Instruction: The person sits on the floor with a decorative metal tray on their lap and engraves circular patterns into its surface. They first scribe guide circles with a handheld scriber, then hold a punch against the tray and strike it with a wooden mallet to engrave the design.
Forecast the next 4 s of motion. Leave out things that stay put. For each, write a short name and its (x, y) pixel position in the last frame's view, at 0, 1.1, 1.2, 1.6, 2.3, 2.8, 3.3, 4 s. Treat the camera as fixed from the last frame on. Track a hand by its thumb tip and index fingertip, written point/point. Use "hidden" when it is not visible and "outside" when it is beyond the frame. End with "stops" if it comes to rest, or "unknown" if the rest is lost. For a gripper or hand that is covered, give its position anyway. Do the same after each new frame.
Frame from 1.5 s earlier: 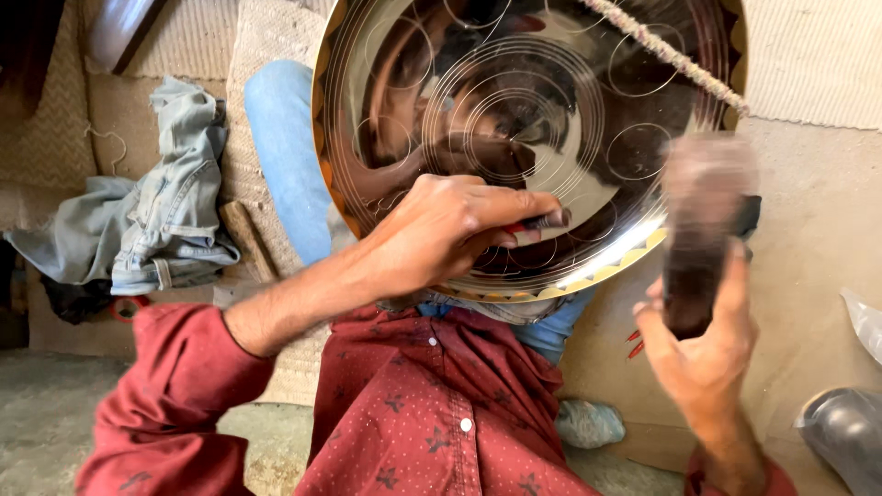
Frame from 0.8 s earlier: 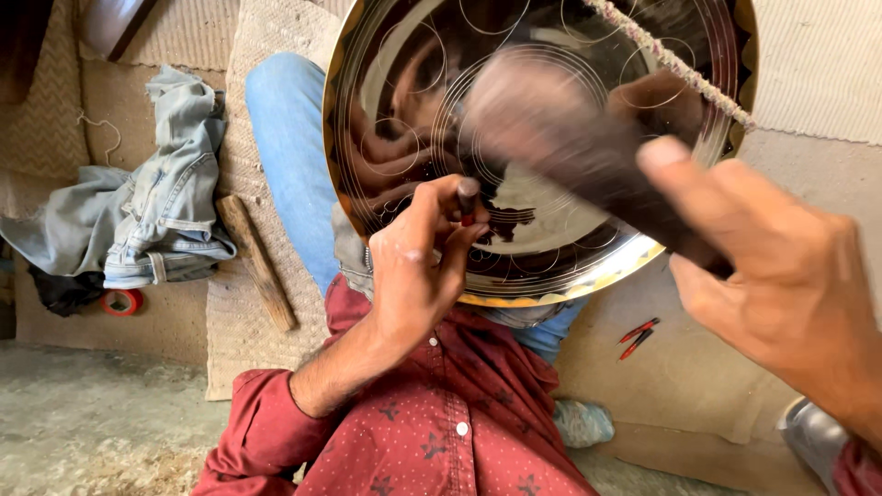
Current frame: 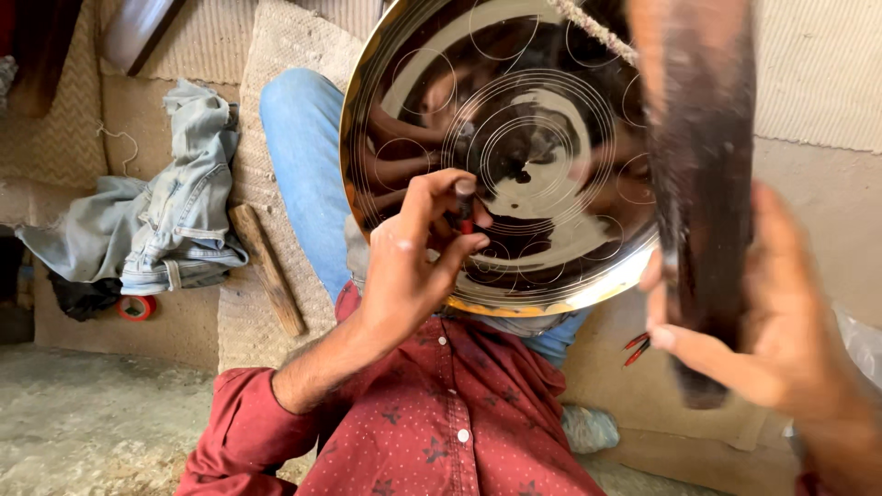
dark wooden mallet: (700, 186) (678, 266) (725, 288) (634, 328) (755, 247) (598, 189) (559, 216) (738, 229)
metal punch with red grip: (466, 214) (519, 245) (527, 254) (534, 287) (504, 232) (468, 219) (443, 228) (491, 229)
left hand: (478, 237)/(462, 186) (497, 264)/(544, 216) (504, 271)/(557, 228) (501, 299)/(573, 280) (491, 251)/(522, 200) (470, 241)/(471, 194) (466, 241)/(436, 206) (485, 255)/(502, 198)
right hand: (660, 335)/(714, 180) (634, 343)/(709, 260) (631, 347)/(722, 280) (578, 365)/(639, 326) (648, 319)/(734, 247) (671, 282)/(639, 184) (674, 281)/(609, 189) (658, 316)/(723, 238)

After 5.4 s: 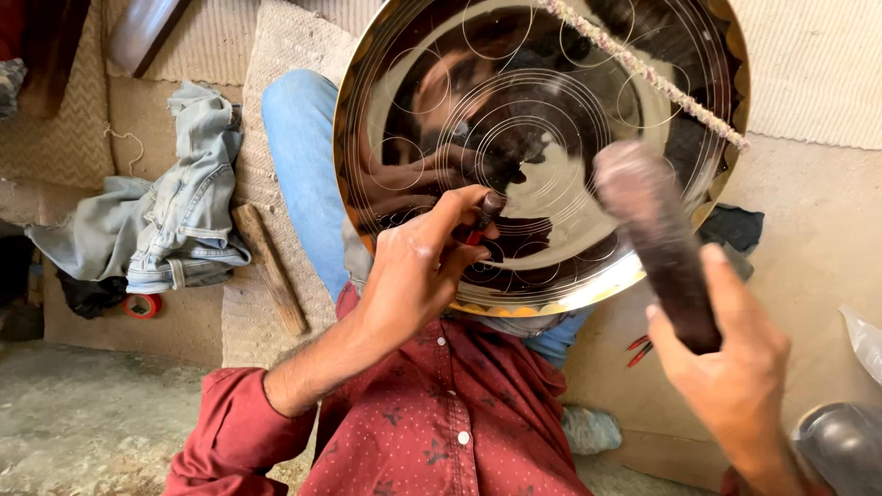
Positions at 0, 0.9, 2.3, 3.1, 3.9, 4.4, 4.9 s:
dark wooden mallet: (661, 248) (604, 173) (638, 341) (733, 257) (577, 148) (642, 201) (588, 200)
metal punch with red grip: (481, 225) (459, 226) (538, 299) (493, 230) (433, 224) (485, 228) (461, 222)
left hand: (475, 250)/(486, 189) (475, 246)/(449, 200) (503, 309)/(571, 295) (480, 253)/(511, 198) (448, 242)/(423, 199) (477, 257)/(491, 195) (465, 245)/(456, 204)
right hand: (652, 310)/(713, 242) (685, 259)/(645, 158) (575, 375)/(634, 345) (649, 319)/(736, 247) (668, 252)/(605, 149) (677, 287)/(686, 181) (676, 277)/(619, 179)

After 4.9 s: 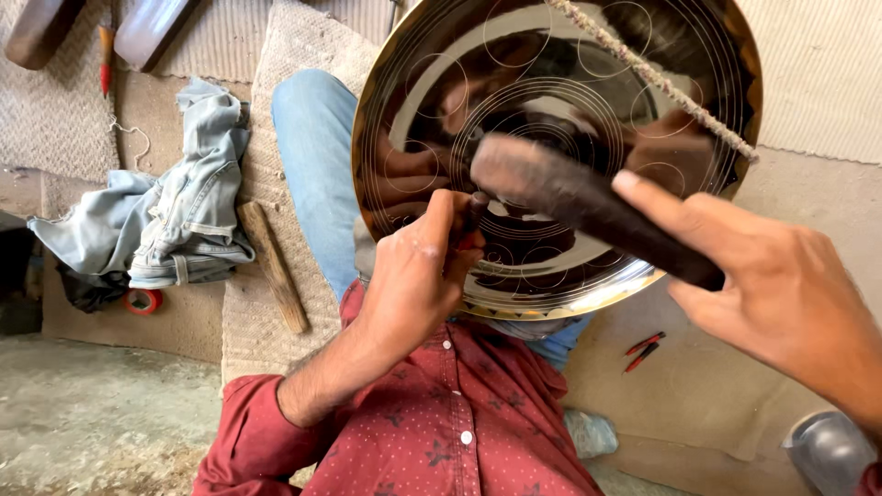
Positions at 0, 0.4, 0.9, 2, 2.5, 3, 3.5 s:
dark wooden mallet: (595, 207) (633, 177) (615, 251) (620, 208) (572, 218) (641, 109) (611, 181)
metal punch with red grip: (470, 225) (470, 226) (500, 242) (494, 231) (461, 242) (460, 241) (482, 233)
left hand: (473, 248)/(465, 207) (480, 255)/(463, 208) (495, 263)/(512, 213) (491, 259)/(496, 202) (478, 254)/(447, 216) (483, 254)/(444, 219) (493, 258)/(472, 217)
right hand: (680, 284)/(627, 186) (698, 262)/(689, 152) (674, 317)/(670, 220) (671, 296)/(672, 193) (694, 266)/(607, 181) (677, 231)/(662, 108) (696, 278)/(635, 171)

